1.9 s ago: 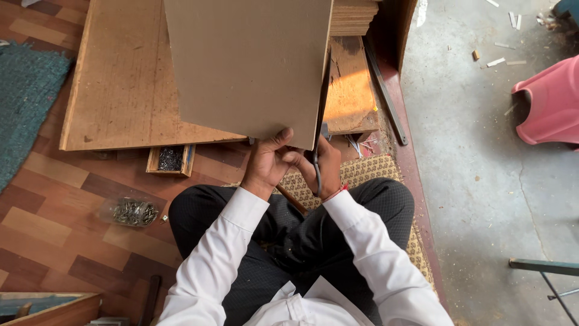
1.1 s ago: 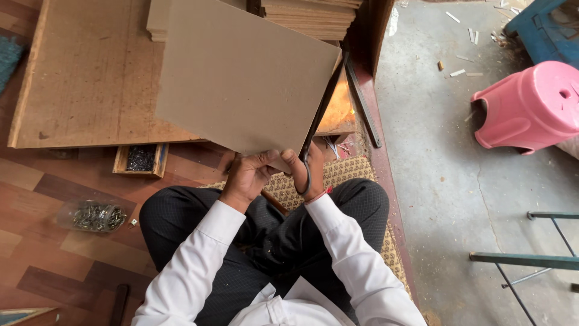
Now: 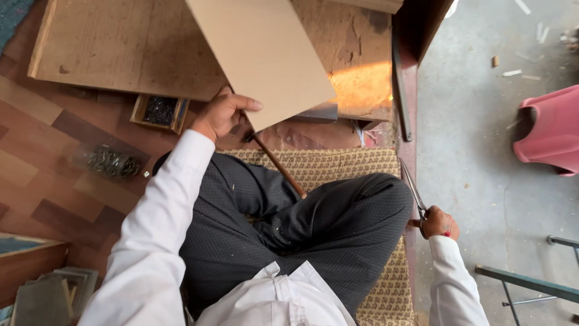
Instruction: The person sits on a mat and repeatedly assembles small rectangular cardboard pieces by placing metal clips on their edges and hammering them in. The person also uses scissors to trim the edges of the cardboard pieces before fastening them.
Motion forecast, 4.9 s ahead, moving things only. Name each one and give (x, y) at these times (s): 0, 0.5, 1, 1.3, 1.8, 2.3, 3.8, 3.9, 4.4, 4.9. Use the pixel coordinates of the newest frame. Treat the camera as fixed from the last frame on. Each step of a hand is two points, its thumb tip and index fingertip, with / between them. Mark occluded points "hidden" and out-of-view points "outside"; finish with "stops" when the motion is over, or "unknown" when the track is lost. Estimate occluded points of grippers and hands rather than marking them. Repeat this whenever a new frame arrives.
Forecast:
brown cardboard sheet: (261, 50) (289, 62) (292, 75) (299, 77) (296, 75) stops
small metal hanger clip: (146, 173) (146, 173) (146, 173) (146, 173) (146, 173) (146, 173) (299, 112) (300, 109) stops
left hand: (257, 103)/(261, 91) (260, 94)/(243, 57) (268, 111)/(262, 82) (277, 123)/(272, 86) (274, 113)/(271, 90) (243, 92)/(234, 79) (300, 112)/(296, 112) (293, 106)/(291, 106) (300, 104)/(297, 104) (300, 104)/(297, 104)
right hand: (408, 220)/(427, 214) (414, 201)/(417, 188) (327, 119)/(331, 103) (335, 117)/(343, 101) (333, 107)/(339, 98) (349, 109)/(363, 99) (303, 116)/(298, 119) (303, 113)/(299, 117) stops

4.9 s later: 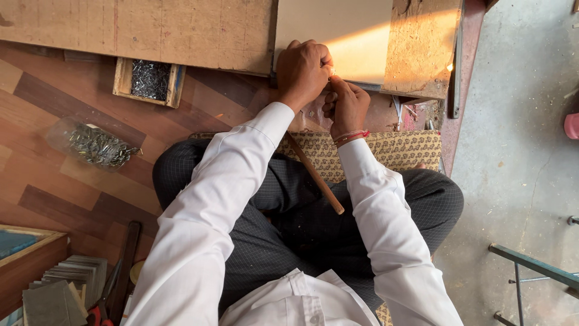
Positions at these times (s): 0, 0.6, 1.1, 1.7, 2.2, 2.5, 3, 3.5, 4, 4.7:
wooden-handled hammer: (308, 165) (308, 165) (308, 165) (308, 165) (308, 165) (308, 165) (308, 165) (308, 165) (318, 181) (343, 130)
left hand: (328, 67)/(325, 68) (313, 40)/(311, 40) (156, 89)/(157, 81) (147, 80)/(148, 80) (217, 55)/(222, 52) (324, 65)/(324, 64) (320, 70)/(320, 70) (320, 66)/(321, 70) (323, 65)/(324, 73) (327, 62)/(327, 68)
right hand: (336, 75)/(329, 87) (333, 74)/(326, 88) (331, 75)/(324, 88) (331, 75)/(324, 87) (331, 75)/(322, 87) (330, 73)/(321, 85) (328, 76)/(318, 85) (332, 75)/(323, 86) (307, 185)/(315, 164) (341, 160)/(355, 136)

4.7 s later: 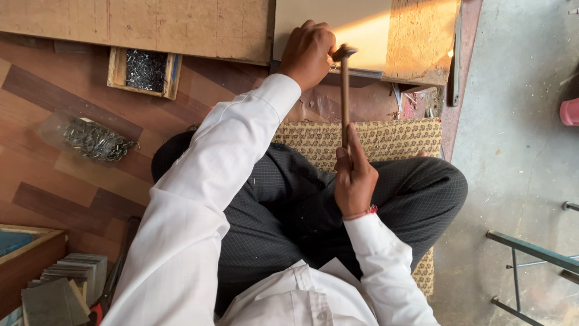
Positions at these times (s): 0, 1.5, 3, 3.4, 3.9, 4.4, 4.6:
wooden-handled hammer: (346, 118) (356, 114) (361, 129) (358, 129) (355, 129) (350, 133) (340, 138)
left hand: (326, 51)/(326, 57) (315, 50)/(320, 48) (152, 67)/(154, 62) (149, 73)/(155, 71) (150, 72)/(152, 67) (149, 63)/(146, 65) (144, 57)/(142, 53)
right hand: (343, 149)/(357, 125) (358, 149)/(372, 123) (361, 140)/(361, 122) (358, 138)/(355, 122) (354, 137)/(350, 121) (348, 141)/(345, 124) (340, 146)/(336, 128)

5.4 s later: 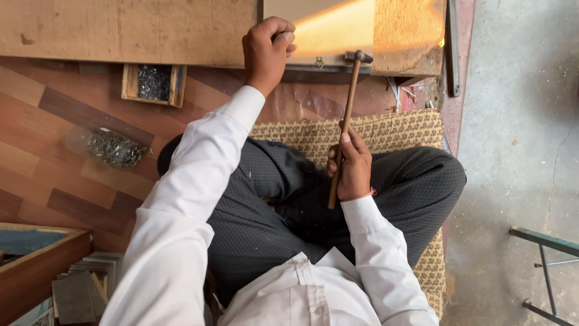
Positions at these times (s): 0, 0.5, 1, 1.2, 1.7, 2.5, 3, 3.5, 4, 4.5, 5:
wooden-handled hammer: (346, 125) (414, 111) (368, 121) (356, 123) (355, 120) (348, 122) (346, 123) (343, 117) (348, 107) (343, 113) (362, 102)
left hand: (287, 36)/(292, 35) (310, 65)/(318, 68) (254, 71)/(247, 77) (160, 90)/(163, 84) (158, 86)/(157, 86) (310, 55)/(312, 51) (314, 57)/(314, 61) (318, 60)/(319, 62) (318, 57)/(319, 62) (304, 55)/(310, 48) (308, 57)/(311, 48)
right hand: (346, 134)/(339, 122) (411, 126)/(406, 109) (369, 132)/(360, 118) (358, 135)/(349, 121) (355, 130)/(347, 118) (348, 131)/(340, 120) (345, 134)/(335, 126) (337, 146)/(347, 129) (345, 146)/(352, 119) (348, 140)/(357, 113) (351, 154)/(356, 128)

